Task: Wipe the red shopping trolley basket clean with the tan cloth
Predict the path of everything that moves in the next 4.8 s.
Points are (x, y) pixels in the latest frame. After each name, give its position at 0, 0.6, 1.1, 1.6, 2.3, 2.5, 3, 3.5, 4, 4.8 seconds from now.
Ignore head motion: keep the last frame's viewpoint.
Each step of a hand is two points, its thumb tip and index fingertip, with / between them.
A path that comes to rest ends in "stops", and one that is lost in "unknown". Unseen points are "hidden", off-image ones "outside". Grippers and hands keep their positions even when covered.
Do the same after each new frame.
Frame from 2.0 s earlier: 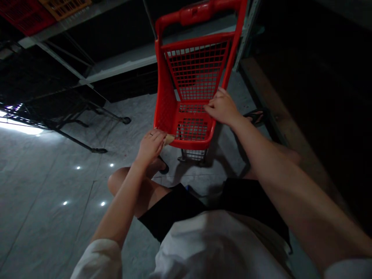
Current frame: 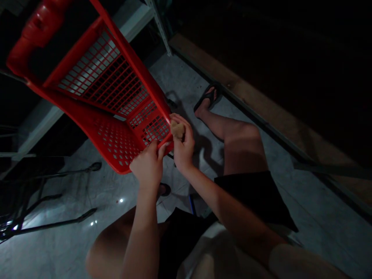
red shopping trolley: (116, 105) (112, 110) (103, 115) (98, 121) (86, 131) (83, 139) (77, 152) (74, 157) (72, 159) (71, 166)
tan cloth: (178, 130) (177, 129) (166, 137) (176, 127) (169, 135) (173, 155) (170, 149) (171, 147) (168, 146) (149, 140)
left hand: (166, 143)/(157, 150) (165, 134)/(164, 139) (145, 147)/(145, 156) (158, 138)/(157, 148) (148, 164)/(149, 162) (149, 161)/(148, 165) (148, 155)/(151, 160) (149, 144)/(155, 147) (122, 153)/(124, 150) (131, 145)/(134, 145)
right hand: (177, 133)/(173, 120) (178, 134)/(178, 118) (168, 145)/(165, 128) (173, 138)/(175, 121) (172, 153)/(166, 140) (172, 159)/(168, 152) (168, 162)/(166, 150) (171, 159)/(168, 145) (167, 157)/(161, 143) (148, 154)/(149, 136)

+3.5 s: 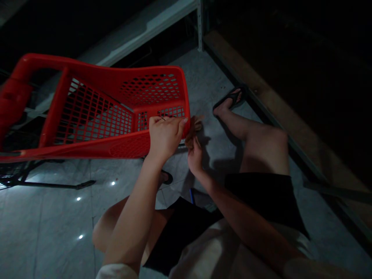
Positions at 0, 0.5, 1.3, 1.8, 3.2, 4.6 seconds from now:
red shopping trolley: (116, 110) (110, 113) (109, 119) (119, 120) (122, 120) (124, 115)
tan cloth: (194, 132) (191, 130) (183, 116) (196, 114) (185, 125) (168, 147)
left hand: (187, 117)/(184, 125) (155, 121)/(154, 121) (166, 115)/(164, 118) (177, 111)/(180, 103) (157, 125)/(156, 122) (161, 124)/(159, 122)
right hand: (191, 143)/(190, 130) (187, 141)/(185, 125) (178, 129)/(185, 111) (187, 128)/(190, 116) (173, 128)/(172, 126) (161, 149)/(158, 146)

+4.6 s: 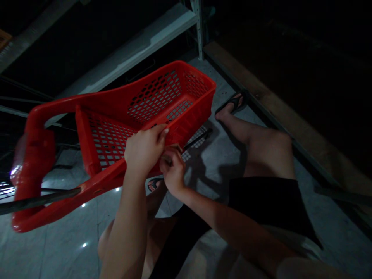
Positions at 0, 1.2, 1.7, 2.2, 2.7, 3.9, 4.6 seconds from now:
tan cloth: (172, 153) (175, 148) (196, 111) (181, 134) (166, 156) (193, 129) hidden
left hand: (166, 132)/(164, 129) (139, 143)/(135, 148) (140, 143)/(137, 150) (138, 142)/(136, 147) (138, 144)/(135, 151) (138, 149)/(134, 155) (136, 149)/(132, 156)
right hand: (166, 155)/(163, 152) (170, 145)/(171, 144) (196, 107)/(197, 104) unknown

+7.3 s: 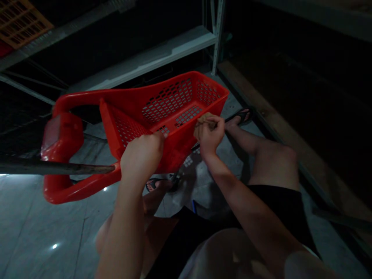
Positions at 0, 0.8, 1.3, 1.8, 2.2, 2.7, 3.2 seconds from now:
red shopping trolley: (152, 122) (142, 132) (144, 130) (138, 130) (135, 129) (127, 122) (141, 118)
tan cloth: (205, 122) (179, 131) (162, 147) (160, 149) (173, 131) (156, 143) (177, 145)
left hand: (163, 137)/(159, 144) (76, 179)/(95, 174) (109, 161)/(99, 170) (109, 159)/(100, 171) (109, 157)/(102, 169) (127, 144)/(125, 153) (145, 138)/(145, 137)
right hand: (206, 125)/(208, 122) (177, 137)/(178, 133) (157, 160)/(153, 162) (155, 164)/(150, 166) (170, 137)/(168, 136) (149, 149)/(146, 147) (178, 143)/(177, 139)

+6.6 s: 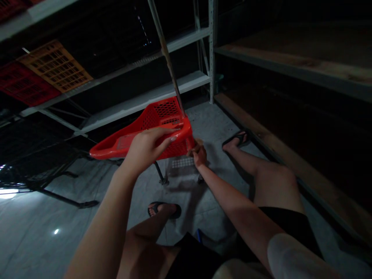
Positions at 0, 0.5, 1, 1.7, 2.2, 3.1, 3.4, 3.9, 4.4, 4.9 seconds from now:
red shopping trolley: (157, 126) (158, 124) (156, 131) (153, 140) (164, 145) (175, 133) (171, 139) (177, 139) (182, 136) (164, 138)
tan cloth: (196, 146) (198, 116) (200, 114) (205, 121) (156, 131) (158, 136) (207, 130) (152, 142) (165, 131) (167, 129)
left hand: (173, 139)/(175, 134) (182, 133)/(180, 128) (195, 132)/(191, 127) (201, 136)/(200, 108) (154, 141)/(156, 122) (176, 147)/(172, 133) (223, 141)/(219, 122) (165, 149)/(164, 134) (174, 157)/(176, 141) (191, 143)/(185, 125)
right hand: (193, 151)/(194, 144) (200, 128)/(196, 118) (206, 119)/(193, 116) (201, 139)/(191, 116) (203, 105)/(194, 100) (213, 114)/(202, 115) (219, 118)/(209, 120) (224, 117)/(215, 121) (233, 114)/(228, 119) (216, 114)/(213, 118)

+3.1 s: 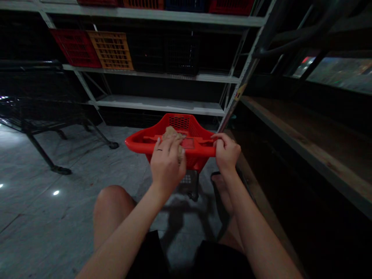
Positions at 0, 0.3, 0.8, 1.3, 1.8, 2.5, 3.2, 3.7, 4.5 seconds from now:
red shopping trolley: (183, 142) (178, 145) (183, 147) (187, 147) (172, 142) (180, 143) (193, 146) (197, 146) (199, 158)
tan cloth: (173, 138) (210, 151) (166, 140) (180, 136) (181, 136) (168, 144) (176, 143) (192, 157) hidden
left hand: (183, 152)/(184, 140) (218, 165)/(221, 150) (173, 150)/(177, 138) (177, 159)/(184, 148) (194, 155)/(196, 139) (176, 156)/(178, 145) (172, 139)/(177, 141) (190, 149)/(194, 152) (185, 153)/(190, 154)
right hand: (219, 141)/(210, 138) (222, 146)/(214, 145) (226, 148)/(218, 147) (234, 149)/(228, 151) (221, 142)/(217, 145) (187, 134)/(184, 129) (210, 140)/(206, 143) (223, 144)/(220, 146) (214, 153)/(211, 156)

